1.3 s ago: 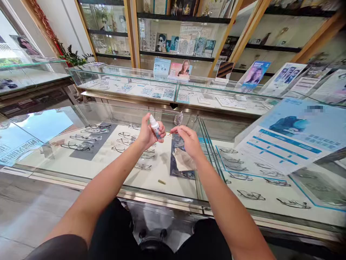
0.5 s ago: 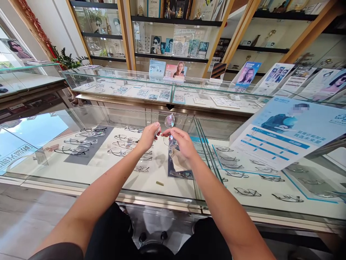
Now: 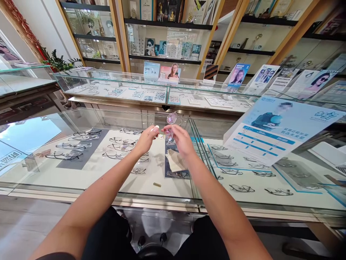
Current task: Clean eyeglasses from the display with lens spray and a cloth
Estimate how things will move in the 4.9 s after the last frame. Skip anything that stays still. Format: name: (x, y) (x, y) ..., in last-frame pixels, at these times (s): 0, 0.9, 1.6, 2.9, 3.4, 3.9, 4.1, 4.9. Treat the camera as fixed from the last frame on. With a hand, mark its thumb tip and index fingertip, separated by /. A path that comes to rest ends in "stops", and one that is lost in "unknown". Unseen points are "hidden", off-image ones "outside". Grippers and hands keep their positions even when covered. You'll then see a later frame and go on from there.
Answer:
thin-framed eyeglasses with tag: (170, 126) (179, 122) (185, 119) (164, 132) (170, 127) (172, 125) stops
beige cleaning cloth: (176, 160) (176, 160) (182, 161) (152, 150) (157, 149) (159, 147) stops
left hand: (157, 127)/(157, 135) (154, 139)/(155, 132) (173, 165)/(173, 168) (157, 123)/(152, 127) (164, 130)/(158, 132) (164, 131)/(160, 133) (165, 132)/(164, 135) (169, 138)/(169, 136)
right hand: (171, 125)/(165, 130) (180, 119)/(173, 122) (187, 115)/(179, 119) (165, 132)/(158, 135) (171, 127)/(165, 130) (169, 126)/(163, 128) (168, 127)/(162, 128) (167, 129)/(161, 131)

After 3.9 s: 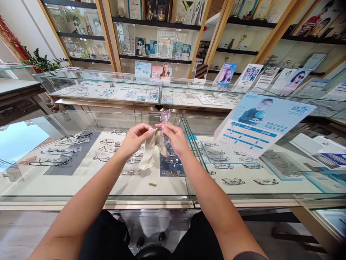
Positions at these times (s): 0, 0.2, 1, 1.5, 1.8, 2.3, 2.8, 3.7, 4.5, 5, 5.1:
thin-framed eyeglasses with tag: (163, 124) (163, 124) (161, 124) (159, 124) (158, 124) (158, 125) (158, 124) (158, 126) (152, 134) (150, 136) (150, 136)
beige cleaning cloth: (152, 147) (153, 148) (153, 149) (154, 150) (154, 151) (150, 150) (153, 149) (150, 152) (147, 141) stops
left hand: (155, 131)/(153, 133) (157, 132)/(156, 135) (161, 137)/(161, 135) (162, 142)/(157, 144) (163, 143)/(161, 141) (157, 130)/(159, 134) (163, 138)/(161, 133) (155, 129)/(160, 133) (143, 118)/(152, 123) stops
right hand: (161, 126)/(155, 127) (160, 126)/(154, 128) (159, 129)/(152, 131) (159, 130)/(153, 132) (159, 130)/(153, 133) (158, 129)/(149, 131) (159, 128)/(154, 129) (157, 130)/(153, 131) (152, 135)/(150, 138) stops

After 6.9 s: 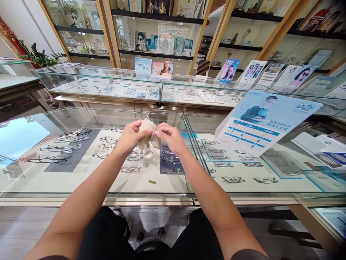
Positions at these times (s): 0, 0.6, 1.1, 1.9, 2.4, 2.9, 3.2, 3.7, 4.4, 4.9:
left hand: (156, 133)/(152, 127) (157, 134)/(151, 127) (149, 122)/(144, 134) (153, 129)/(151, 133) (152, 124)/(145, 134) (157, 134)/(149, 131) (153, 124)/(146, 132) (159, 135)/(150, 130) (150, 124)/(149, 132) (158, 134)/(150, 131)
right hand: (153, 132)/(153, 136) (153, 133)/(153, 139) (152, 136)/(152, 142) (156, 133)/(157, 141) (152, 137)/(153, 144) (153, 136)/(154, 143) (151, 136)/(153, 143) (153, 135)/(155, 141) (156, 133)/(157, 140) (153, 134)/(154, 141)

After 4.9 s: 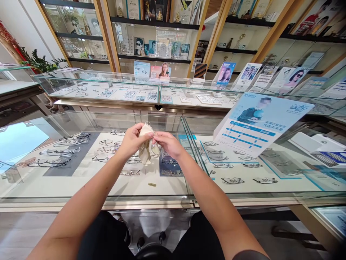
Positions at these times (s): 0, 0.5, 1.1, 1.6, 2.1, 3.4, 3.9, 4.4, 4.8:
thin-framed eyeglasses with tag: (153, 140) (155, 140) (154, 141) (154, 140) (152, 139) (153, 140) (152, 141) (157, 126) (163, 121)
left hand: (157, 136)/(149, 133) (150, 128)/(150, 132) (157, 138)/(150, 132) (156, 137)/(152, 130) (149, 124)/(148, 134) (149, 126)/(148, 134) (152, 129)/(146, 135) (144, 121)/(150, 125) (143, 120)/(150, 124)
right hand: (152, 137)/(153, 144) (155, 134)/(157, 141) (153, 136)/(153, 143) (153, 136)/(154, 142) (151, 136)/(152, 143) (152, 137)/(153, 143) (150, 138)/(151, 145) (161, 126)/(162, 134) (168, 123)/(168, 129)

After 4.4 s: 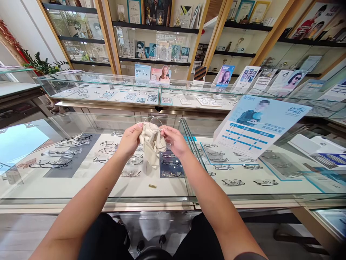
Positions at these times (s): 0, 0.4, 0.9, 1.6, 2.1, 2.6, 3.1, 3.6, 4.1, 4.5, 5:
small white lens spray bottle: hidden hidden (148, 137) (148, 135) (149, 133) (143, 132) (139, 135) (146, 138) (160, 145) stops
thin-framed eyeglasses with tag: (158, 127) (164, 123) (168, 123) (166, 126) (166, 126) (163, 127) (162, 127) (167, 129) (169, 126) (169, 125) (165, 102)
beige cleaning cloth: (151, 143) (151, 143) (160, 170) stops
left hand: (145, 122)/(151, 127) (144, 122)/(150, 125) (169, 154)/(171, 160) (151, 136)/(147, 126) (153, 135)/(152, 128) (140, 121)/(148, 131) (129, 114)/(139, 137) (144, 124)/(150, 142) (164, 150)/(164, 146) (166, 152)/(166, 143) (166, 119)/(163, 82)
right hand: (162, 128)/(162, 135) (169, 125)/(168, 131) (170, 124)/(169, 127) (168, 125)/(167, 127) (168, 125)/(167, 127) (165, 127)/(164, 129) (164, 128)/(164, 130) (169, 126)/(170, 131) (173, 124)/(173, 129) (174, 123)/(173, 129) (177, 102)/(178, 113)

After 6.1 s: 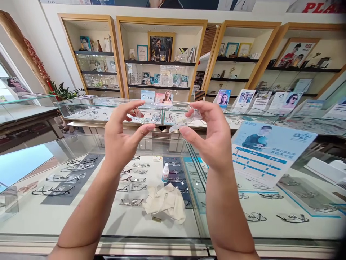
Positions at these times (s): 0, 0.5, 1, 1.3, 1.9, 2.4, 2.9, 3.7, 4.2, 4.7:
left hand: (156, 125)/(145, 104) (158, 122)/(139, 105) (156, 120)/(139, 104) (159, 123)/(141, 108) (159, 123)/(138, 105) (157, 121)/(139, 108) (156, 122)/(139, 106) (159, 122)/(144, 106) (155, 120)/(142, 107) (155, 119)/(141, 108)
right hand: (181, 127)/(189, 106) (180, 123)/(187, 106) (178, 122)/(183, 108) (178, 122)/(182, 107) (177, 122)/(179, 109) (177, 122)/(179, 109) (178, 122)/(181, 109) (179, 122)/(184, 109) stops

